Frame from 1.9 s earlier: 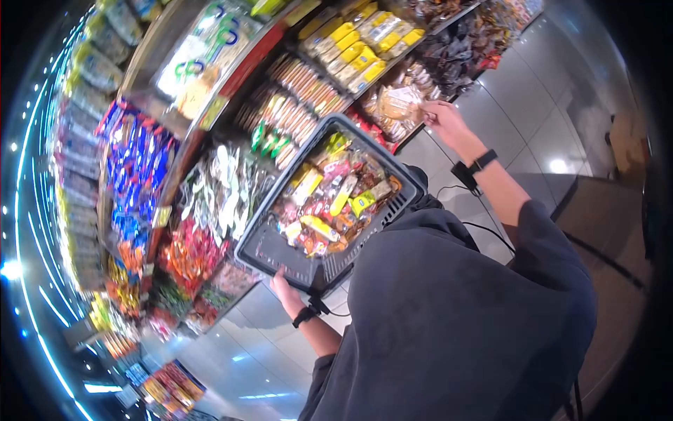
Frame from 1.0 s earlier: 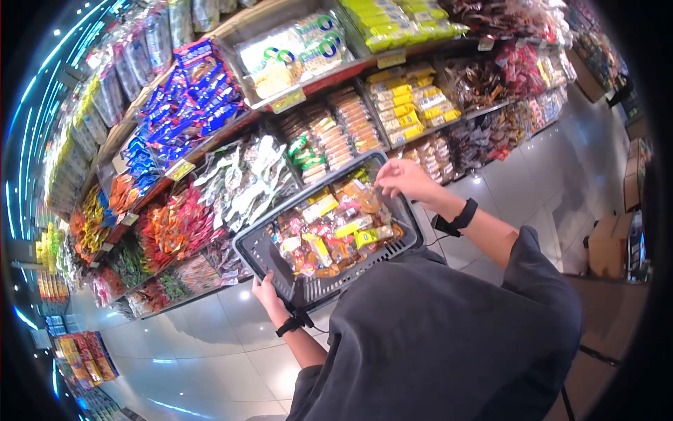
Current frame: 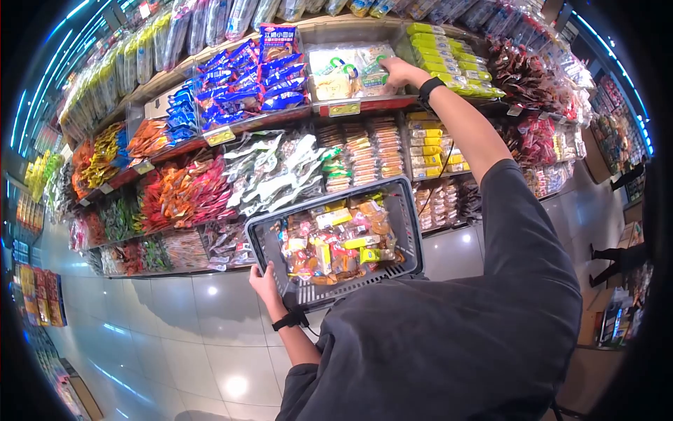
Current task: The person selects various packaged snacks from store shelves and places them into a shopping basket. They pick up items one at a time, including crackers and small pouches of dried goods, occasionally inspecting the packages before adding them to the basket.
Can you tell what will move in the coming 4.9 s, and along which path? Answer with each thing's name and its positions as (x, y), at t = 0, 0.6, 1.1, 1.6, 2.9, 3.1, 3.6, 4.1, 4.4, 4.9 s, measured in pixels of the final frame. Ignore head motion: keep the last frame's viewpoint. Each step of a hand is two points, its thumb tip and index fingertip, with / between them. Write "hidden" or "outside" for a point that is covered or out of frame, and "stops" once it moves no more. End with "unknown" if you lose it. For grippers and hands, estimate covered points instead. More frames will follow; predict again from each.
gray shopping basket: (333, 242) (333, 244) (333, 244) (333, 245) (334, 246) (333, 245) (332, 247) (333, 243) (339, 243) (331, 258)
white and green cracker packs: (374, 69) (373, 70) (379, 74) (403, 162) (335, 233) stops
small green-edged biscuit pack: hidden hidden hidden hidden (364, 135) (360, 133) (386, 177) (289, 224) stops
left hand: (271, 265)/(267, 265) (270, 264)/(267, 264) (270, 263)/(266, 264) (270, 262)/(267, 262) (269, 261)/(267, 261) (270, 261)/(267, 261) (270, 259)/(267, 260) (271, 262)/(264, 259) (271, 256)/(267, 255) (260, 279)/(257, 278)
right hand: (382, 94)/(378, 69) (391, 92)/(381, 67) (394, 90)/(385, 72) (413, 166)/(407, 159) (360, 146)/(352, 125) (362, 145)/(351, 127) (391, 178)/(386, 176) (385, 252)/(383, 233) (407, 236)/(412, 225) (400, 252)/(404, 239)

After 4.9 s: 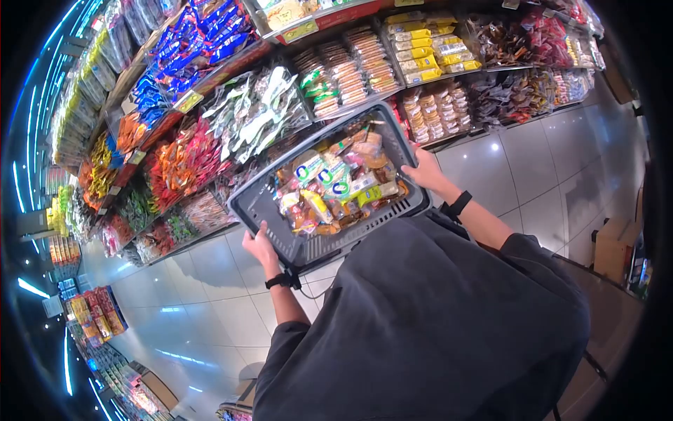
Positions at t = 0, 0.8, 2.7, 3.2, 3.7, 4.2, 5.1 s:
gray shopping basket: (328, 185) (265, 203) (275, 208) (271, 200) (201, 200) stops
red-edged snack bar packs: hidden (375, 127) (391, 131) (386, 132) (282, 178) (276, 185) (283, 188)
left hand: (264, 222)/(262, 222) (212, 235)/(210, 235) (213, 230)/(211, 230) (211, 231)/(198, 230) (253, 180)/(256, 158) (232, 175)/(246, 155) (230, 179)/(247, 157)
right hand: (404, 168)/(407, 153) (323, 193)/(326, 179) (391, 126)/(404, 131) (380, 127)/(395, 126) (261, 193)/(262, 157) (251, 180)/(254, 156) (252, 180)/(257, 157)

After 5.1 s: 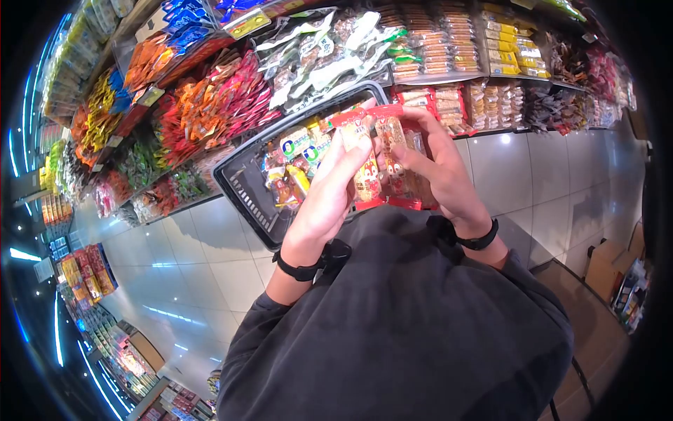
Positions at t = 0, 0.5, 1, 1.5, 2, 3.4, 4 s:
red-edged snack bar packs: (381, 158) (377, 174) (285, 169) (262, 177) stops
left hand: (363, 139)/(371, 111) (356, 167)/(362, 155) (266, 171)/(272, 165) (244, 206)/(225, 205) (256, 205)/(233, 205) (253, 206)/(232, 207) (230, 180)/(211, 173)
right hand: (398, 149)/(395, 116) (388, 161)/(385, 141) (280, 174)/(286, 148) (345, 119)/(342, 111) outside outside unknown

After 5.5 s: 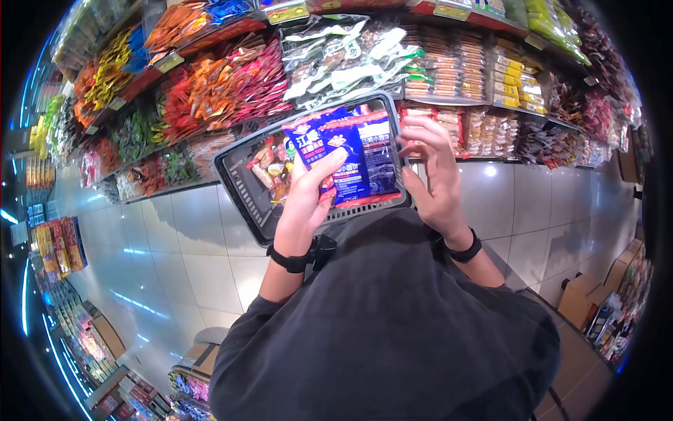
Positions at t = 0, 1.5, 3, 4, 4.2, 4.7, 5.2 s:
blue biscuit packets: (343, 158) (291, 164) (243, 180) stops
clear peanut pouch with white label: hidden hidden (347, 50) (276, 137) (247, 147) (237, 163) (237, 163)
clear peanut pouch with white label: hidden hidden (349, 53) (395, 200) (403, 132) (365, 153) (369, 150)
left hand: (342, 155)/(338, 131) (266, 162)/(281, 156) (281, 169)/(284, 163) (278, 154)/(284, 130) (286, 174)/(240, 130) (298, 189)/(221, 145) (309, 201)/(222, 145)
right hand: (408, 172)/(403, 144) (385, 197)/(385, 141) (373, 41)/(351, 33) (419, 163)/(413, 146) (417, 141)/(411, 128) (382, 170)/(376, 156) (383, 170)/(377, 156)

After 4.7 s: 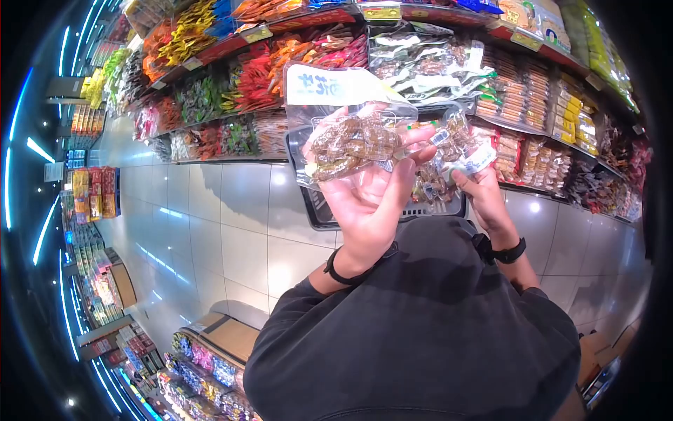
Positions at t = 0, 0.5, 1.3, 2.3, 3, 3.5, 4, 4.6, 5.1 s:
gray shopping basket: (379, 174) (379, 174) (379, 174) (379, 174) (379, 174) (376, 172) (370, 182) (301, 167) (280, 154)
clear peanut pouch with white label: (350, 128) (349, 128) (335, 135) (322, 125) (304, 149) stops
clear peanut pouch with white label: (454, 149) (454, 148) (446, 151) (443, 151) (406, 152) (321, 160) stops
left hand: (406, 162)/(344, 107) (414, 174)/(346, 107) (402, 179)/(328, 116) (383, 167)/(324, 110) (351, 164)/(347, 154) (309, 168)/(303, 172) (289, 179)/(290, 183) (238, 183)/(241, 185) (233, 162)/(236, 164)
right hand: (454, 173)/(450, 160) (454, 173)/(450, 160) (449, 175)/(446, 160) (448, 178)/(444, 167) (416, 177)/(417, 151) (454, 166)/(463, 152) (448, 182)/(461, 163) (379, 176)/(387, 166) (357, 175)/(371, 157)

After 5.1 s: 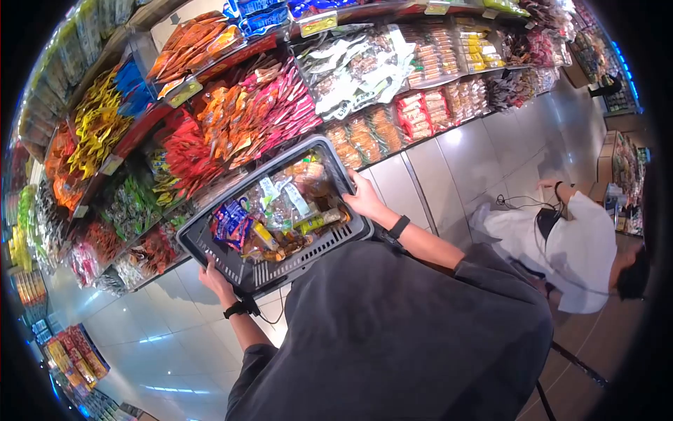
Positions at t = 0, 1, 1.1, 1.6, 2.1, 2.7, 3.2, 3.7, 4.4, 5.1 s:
gray shopping basket: (273, 215) (272, 214) (273, 218) (271, 257) (260, 286) (217, 261) (210, 248) (216, 243) (218, 240) (170, 290)
orange and white snack pouches: hidden hidden hidden hidden hidden (206, 32) (206, 32) (206, 32) (175, 10) (179, 242)
left hand: (208, 255)/(212, 255) (207, 244)/(210, 244) (207, 246)/(211, 248) (214, 291)/(218, 291) (214, 329)/(216, 327) (174, 276)/(177, 274) (175, 266)/(179, 266) (179, 272)/(180, 270) (180, 270)/(182, 270) (137, 284)/(140, 261)
right hand: (345, 194)/(347, 172) (342, 191)/(340, 178) (343, 193)/(339, 181) (338, 216)/(332, 204) (310, 236)/(298, 223) (286, 224)/(283, 203) (278, 221)/(282, 198) (178, 29)/(167, 23) outside (159, 242)/(171, 232)

